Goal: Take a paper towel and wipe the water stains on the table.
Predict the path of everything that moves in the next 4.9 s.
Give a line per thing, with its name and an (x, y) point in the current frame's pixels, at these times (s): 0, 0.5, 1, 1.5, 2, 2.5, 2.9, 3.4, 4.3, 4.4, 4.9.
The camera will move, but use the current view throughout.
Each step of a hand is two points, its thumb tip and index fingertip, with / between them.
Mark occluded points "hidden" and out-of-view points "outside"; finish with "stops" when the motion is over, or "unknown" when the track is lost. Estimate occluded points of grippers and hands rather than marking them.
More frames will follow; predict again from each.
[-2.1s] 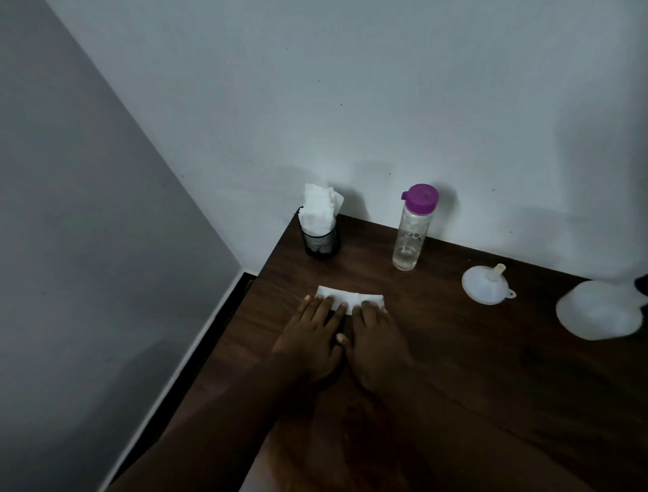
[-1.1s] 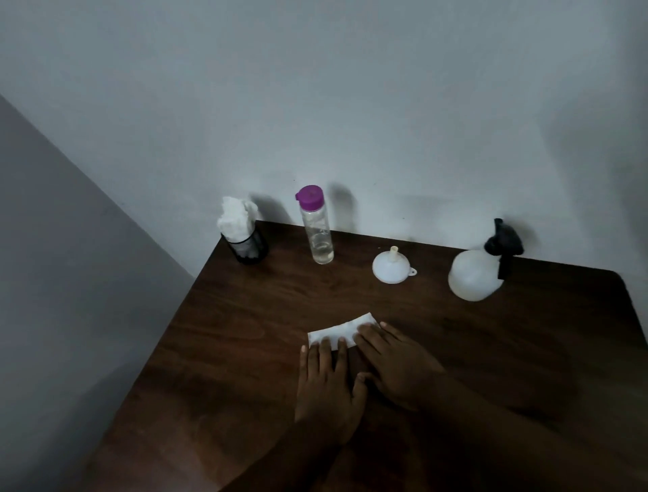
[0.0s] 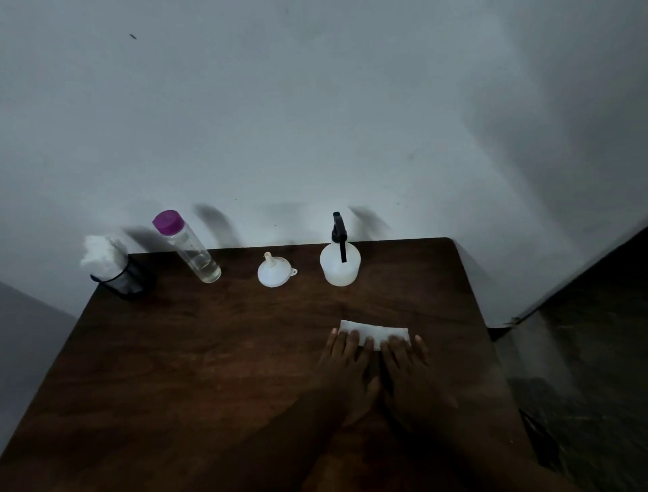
folded white paper towel: (374, 335) (350, 357) (280, 358) (190, 355) (131, 377) (152, 394) (214, 391) (306, 369) (379, 381) (371, 387) (296, 400)
left hand: (380, 373)/(372, 333) (332, 402)/(342, 360) (256, 401)/(271, 362) (168, 397)/(183, 356) (125, 422)/(133, 378) (169, 435)/(151, 399) (245, 448)/(224, 418) (338, 426)/(310, 396) (373, 430)/(374, 385) (359, 436)/(365, 389) (271, 449)/(286, 401)
right hand: (379, 376)/(392, 362) (327, 419)/(355, 391) (244, 427)/(281, 397) (165, 422)/(203, 389) (127, 426)/(133, 380) (175, 439)/(179, 397) (240, 435)/(236, 390) (335, 414)/(335, 377) (367, 452)/(384, 417) (352, 443)/(373, 401) (260, 477)/(298, 441)

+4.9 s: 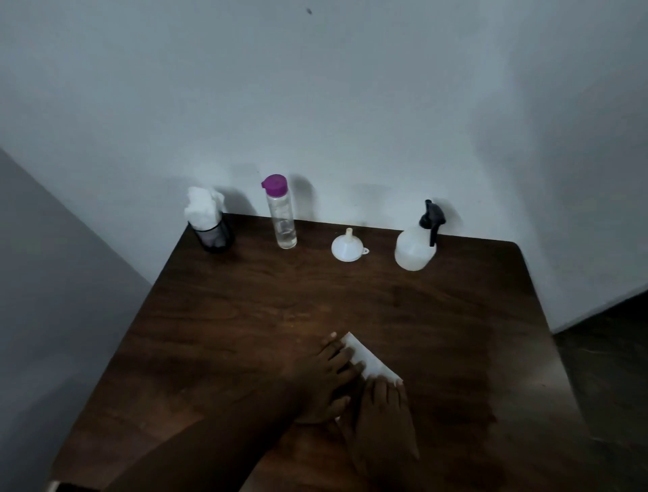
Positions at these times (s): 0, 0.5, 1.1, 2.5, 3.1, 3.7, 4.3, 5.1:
folded white paper towel: (371, 361) (263, 344) (209, 372) (429, 374) (455, 402) (366, 404) (261, 383) (228, 417)
left hand: (352, 397)/(361, 361) (247, 382)/(258, 346) (225, 425)/(214, 390) (463, 435)/(430, 402) (456, 448)/(447, 402) (345, 441)/(363, 401) (242, 423)/(261, 382) (259, 461)/(237, 418)
right hand: (338, 420)/(365, 398) (234, 398)/(260, 360) (216, 419)/(220, 372) (458, 418)/(455, 395) (447, 466)/(465, 452) (326, 449)/(350, 407) (215, 445)/(248, 393) (252, 462)/(251, 408)

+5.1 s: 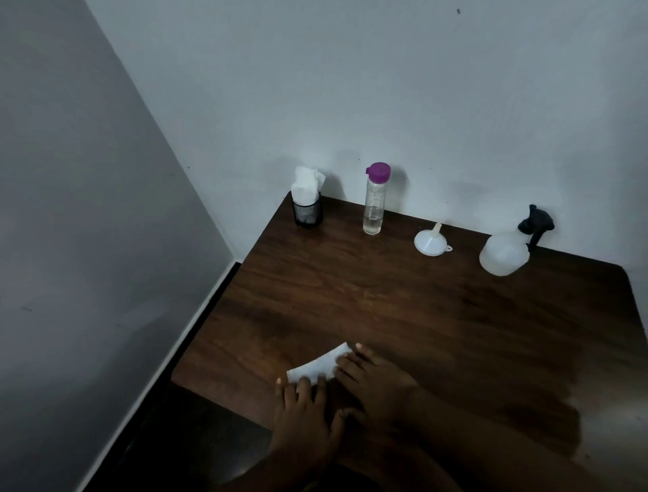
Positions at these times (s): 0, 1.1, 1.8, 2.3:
folded white paper towel: (320, 366) (489, 416) (541, 467) outside
left hand: (346, 408)/(325, 370) (548, 488)/(492, 437) outside/(545, 474) outside
right hand: (340, 407)/(337, 365) (525, 463)/(499, 412) outside outside/(436, 486)

